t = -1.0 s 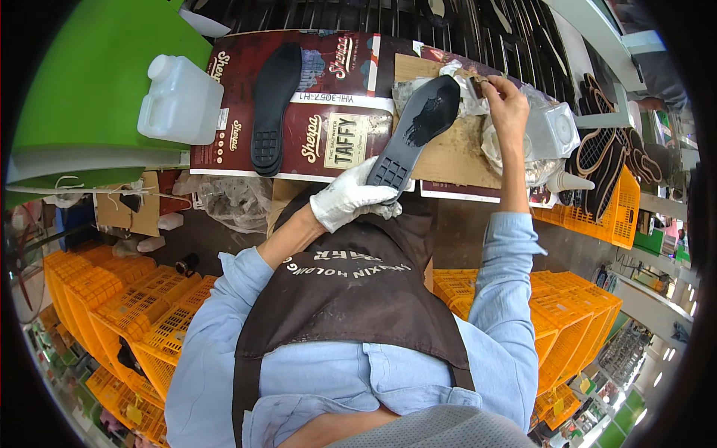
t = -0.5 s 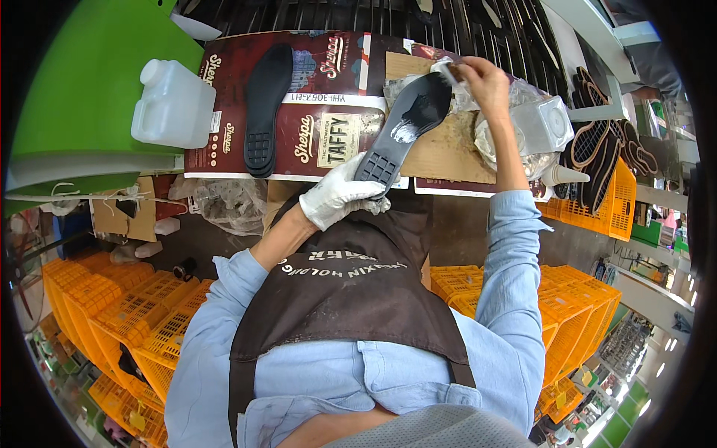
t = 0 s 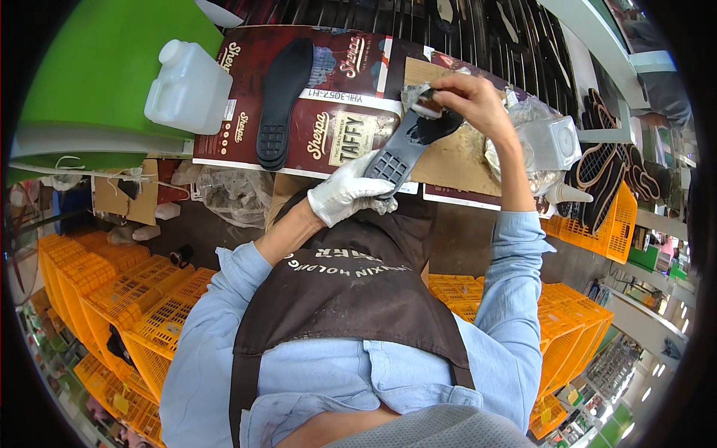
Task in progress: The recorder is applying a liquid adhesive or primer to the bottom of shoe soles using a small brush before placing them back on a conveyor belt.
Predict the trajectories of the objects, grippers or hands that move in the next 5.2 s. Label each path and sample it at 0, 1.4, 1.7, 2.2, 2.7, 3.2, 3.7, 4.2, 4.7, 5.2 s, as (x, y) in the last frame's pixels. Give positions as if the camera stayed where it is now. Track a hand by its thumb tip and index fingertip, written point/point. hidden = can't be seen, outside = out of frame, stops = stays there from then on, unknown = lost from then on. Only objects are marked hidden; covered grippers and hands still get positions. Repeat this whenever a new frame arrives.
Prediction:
black shoe sole: (410, 141) (405, 143) (409, 133) (412, 130) (411, 133) (416, 132) (419, 135) stops
small glue brush: (429, 103) (389, 139) (437, 117) (417, 152) (391, 193) (384, 180) (396, 167) (395, 189) (473, 117) (454, 128)
left hand: (390, 184)/(399, 165) (389, 189)/(399, 161) (390, 183)/(400, 156) (358, 135)/(393, 129) (358, 132)/(396, 134) (355, 131)/(390, 135) (350, 126)/(409, 146) (360, 130)/(404, 140) (383, 153)/(412, 156) (378, 153)/(403, 145)
right hand: (446, 90)/(441, 80) (405, 126)/(398, 112) (444, 128)/(444, 115) (422, 164)/(422, 150) (403, 200)/(401, 185) (398, 193)/(398, 178) (400, 180)/(403, 165) (410, 184)/(412, 170) (479, 118)/(483, 110) (471, 125)/(475, 116)

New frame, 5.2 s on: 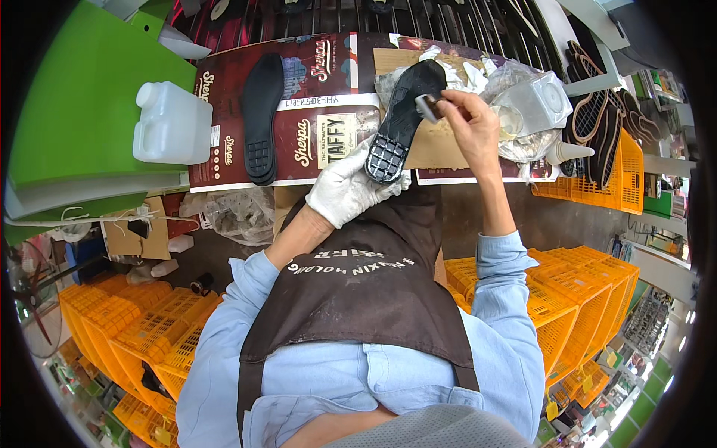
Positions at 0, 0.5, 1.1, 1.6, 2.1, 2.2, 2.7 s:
black shoe sole: (402, 119) (398, 122) (388, 121) (387, 122) (381, 132) (385, 129) (380, 135)
small glue brush: (434, 108) (469, 77) (433, 64) (437, 57) (395, 101) (397, 83) (381, 125)
left hand: (360, 147)/(385, 135) (346, 149)/(374, 139) (331, 148)/(359, 138) (329, 147)/(357, 136) (330, 147)/(356, 137) (330, 148)/(357, 138) (334, 144)/(364, 134)
right hand: (449, 101)/(452, 91) (467, 73)/(471, 63) (443, 58)/(443, 50) (441, 53)/(440, 47) (404, 83)/(399, 74) (406, 71)/(402, 62) (392, 105)/(386, 96)

